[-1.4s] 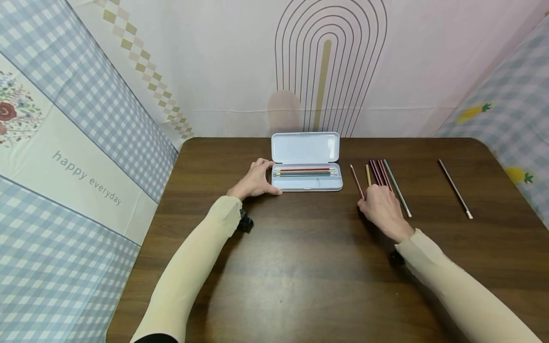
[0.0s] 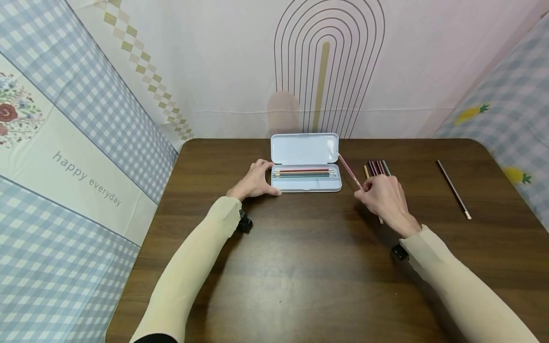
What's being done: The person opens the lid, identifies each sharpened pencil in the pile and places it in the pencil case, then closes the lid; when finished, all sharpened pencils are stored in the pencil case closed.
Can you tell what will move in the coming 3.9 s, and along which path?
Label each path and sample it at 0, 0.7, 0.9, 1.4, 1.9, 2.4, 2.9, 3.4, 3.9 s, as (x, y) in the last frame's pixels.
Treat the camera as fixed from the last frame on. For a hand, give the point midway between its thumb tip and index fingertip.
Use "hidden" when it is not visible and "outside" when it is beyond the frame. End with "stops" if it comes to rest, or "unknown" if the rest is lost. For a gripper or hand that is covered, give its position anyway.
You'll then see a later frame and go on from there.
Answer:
red pencil: (353, 176) (321, 170) (312, 169) (304, 170) stops
right hand: (363, 194) (341, 180) (334, 178) (324, 173) (323, 171) (320, 172) (319, 171) (332, 154) (344, 139)

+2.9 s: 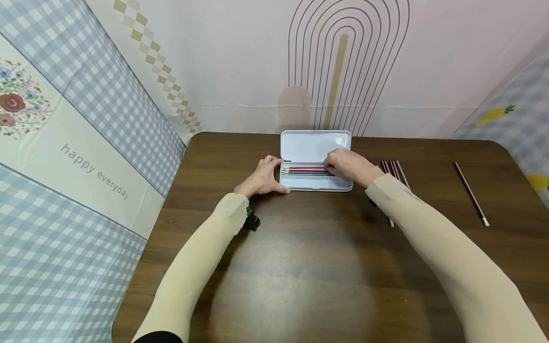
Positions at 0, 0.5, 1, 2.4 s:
pale blue hinged pencil case: (316, 162) (316, 162) (316, 162) (316, 175)
right hand: (330, 169) (344, 152) (357, 137) (345, 175)

